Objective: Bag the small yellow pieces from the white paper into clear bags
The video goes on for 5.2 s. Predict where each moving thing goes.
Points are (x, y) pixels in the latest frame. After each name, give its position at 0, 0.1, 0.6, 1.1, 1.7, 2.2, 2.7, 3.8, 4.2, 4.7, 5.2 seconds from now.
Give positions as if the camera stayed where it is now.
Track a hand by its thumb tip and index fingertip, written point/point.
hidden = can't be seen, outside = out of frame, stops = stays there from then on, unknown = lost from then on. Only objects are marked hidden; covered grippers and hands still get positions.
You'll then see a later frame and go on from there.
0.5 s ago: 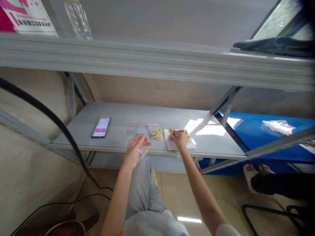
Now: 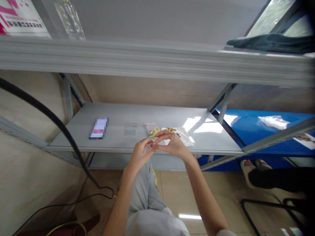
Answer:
clear zip bag: (148, 148) (149, 150) (146, 148) (143, 147) (142, 143) (147, 146) (145, 149) (140, 144) (138, 144) (139, 145) (145, 145)
small yellow piece: hidden hidden hidden hidden (171, 132) (160, 133) (149, 144) hidden hidden hidden hidden
left hand: (157, 148)/(156, 148) (156, 149)/(157, 148) (143, 140)/(147, 144) (144, 135)/(148, 142) (150, 139)/(149, 143) (156, 146)/(154, 145) (153, 147)/(152, 145) (148, 138)/(147, 141) (135, 133)/(139, 136) (140, 135)/(140, 137) (154, 144)/(151, 145)
right hand: (156, 144)/(155, 143) (154, 148)/(153, 146) (178, 138)/(176, 137) (177, 137)/(175, 135) (172, 132)/(173, 133) (161, 133)/(163, 133) (151, 145)/(151, 144) (175, 132)/(175, 132) (176, 133)/(176, 132) (175, 132)/(176, 132) (168, 131)/(169, 131)

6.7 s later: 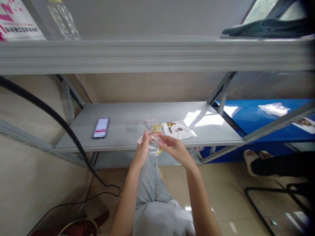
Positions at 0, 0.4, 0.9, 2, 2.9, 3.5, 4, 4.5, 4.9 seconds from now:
clear zip bag: (153, 143) (154, 140) (153, 133) (151, 142) (151, 145) (148, 144) (154, 140) (153, 142) (153, 143)
small dark piece: hidden hidden (180, 130) (161, 138) (155, 142) hidden hidden hidden hidden
left hand: (147, 132)/(160, 134) (148, 132)/(151, 138) (149, 135)/(149, 133) (157, 140)/(155, 144) (157, 142)/(157, 143) (154, 142)/(158, 141) (150, 135)/(152, 135) (148, 134)/(148, 133) (149, 135)/(149, 135)
right hand: (160, 143)/(157, 138) (157, 144)/(156, 142) (182, 130)/(182, 129) (164, 139)/(163, 138) (158, 143)/(159, 142) (152, 148)/(154, 144) (159, 132)/(158, 128) (158, 136)/(156, 138) (159, 138)/(156, 140)

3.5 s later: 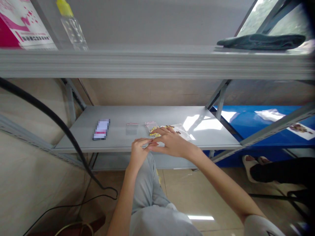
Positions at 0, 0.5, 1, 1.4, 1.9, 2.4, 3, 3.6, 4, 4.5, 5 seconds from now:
clear zip bag: (147, 146) (152, 141) (151, 143) (152, 144) (154, 145) (155, 148) (156, 148) (156, 147) (155, 148) (153, 147) (149, 146)
left hand: (153, 144)/(156, 142) (148, 137)/(150, 137) (147, 136)/(147, 135) (148, 136)/(148, 137) (152, 138)/(152, 140) (154, 141)/(153, 141) (151, 141)/(153, 144) (154, 141)/(154, 141) (154, 141)/(155, 143) (149, 142)/(151, 142) (145, 141)/(147, 142)
right hand: (151, 149)/(152, 146) (158, 134)/(156, 130) (156, 137)/(155, 140) (157, 139)/(155, 141) (159, 138)/(157, 141) (158, 139)/(157, 142) (163, 138)/(158, 141) (161, 139)/(157, 141) (158, 140)/(158, 142) (158, 139)/(153, 140) (152, 139)/(149, 141)

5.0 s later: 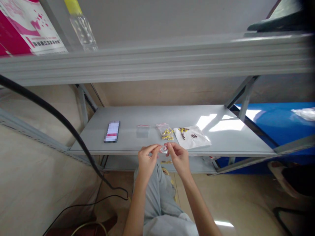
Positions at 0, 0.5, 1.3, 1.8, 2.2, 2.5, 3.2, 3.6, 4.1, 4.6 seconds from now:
clear zip bag: (164, 153) (159, 153) (162, 154) (163, 155) (165, 153) (167, 135) (159, 132) stops
clear zip bag: hidden hidden hidden hidden hidden hidden (142, 131) (143, 132) (142, 141) (171, 185)
left hand: (159, 147)/(161, 147) (158, 147)/(160, 149) (156, 146)/(160, 153) (161, 148)/(162, 150) (160, 145)/(160, 148) (153, 143)/(149, 137) (149, 141)/(147, 135) (145, 139)/(147, 138) (143, 140)/(144, 140) (160, 178)/(163, 190)
right hand: (167, 145)/(164, 147) (162, 147)/(162, 150) (172, 144)/(167, 157) (166, 148)/(164, 151) (164, 153)/(163, 154) (170, 137)/(169, 140) (176, 156)/(174, 154) (185, 173)/(183, 170) (177, 176)/(174, 173) (179, 175)/(171, 179)

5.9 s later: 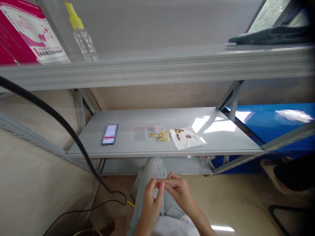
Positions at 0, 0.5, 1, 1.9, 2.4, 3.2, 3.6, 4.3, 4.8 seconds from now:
left hand: (162, 184)/(163, 189) (161, 183)/(161, 190) (161, 181)/(162, 185) (160, 182)/(158, 195) (157, 184)/(159, 191) (158, 184)/(158, 193) (158, 185)/(162, 186) (160, 182)/(162, 188) (159, 175)/(161, 180)
right hand: (161, 185)/(157, 183) (162, 185)/(160, 188) (164, 183)/(161, 186) (160, 185)/(160, 191) (159, 187)/(159, 193) (161, 188)/(158, 189) (161, 187)/(159, 186) (163, 184)/(160, 187) (165, 174)/(163, 177)

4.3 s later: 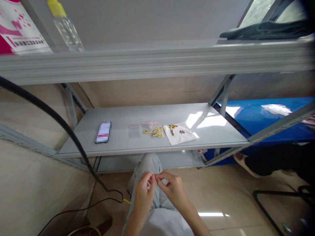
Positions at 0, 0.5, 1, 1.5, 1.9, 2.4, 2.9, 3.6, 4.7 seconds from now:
clear zip bag: (154, 178) (156, 174) (155, 135) (156, 143) (157, 141) (156, 134) stops
small yellow piece: hidden hidden hidden hidden hidden hidden (172, 128) (158, 134) hidden
left hand: (154, 177)/(156, 183) (153, 171)/(155, 176) (152, 136)/(153, 141) (159, 150)/(164, 141) (158, 143)/(160, 136) (159, 136)/(157, 130) (158, 137)/(157, 130) (158, 137)/(157, 132) (159, 136)/(158, 133)
right hand: (157, 179)/(154, 182) (159, 170)/(157, 172) (160, 136)/(156, 135) (155, 144)/(153, 141) (165, 138)/(162, 137) (175, 128)/(174, 128) (173, 127)/(174, 127) (158, 133)/(159, 134) (177, 129)/(175, 128)

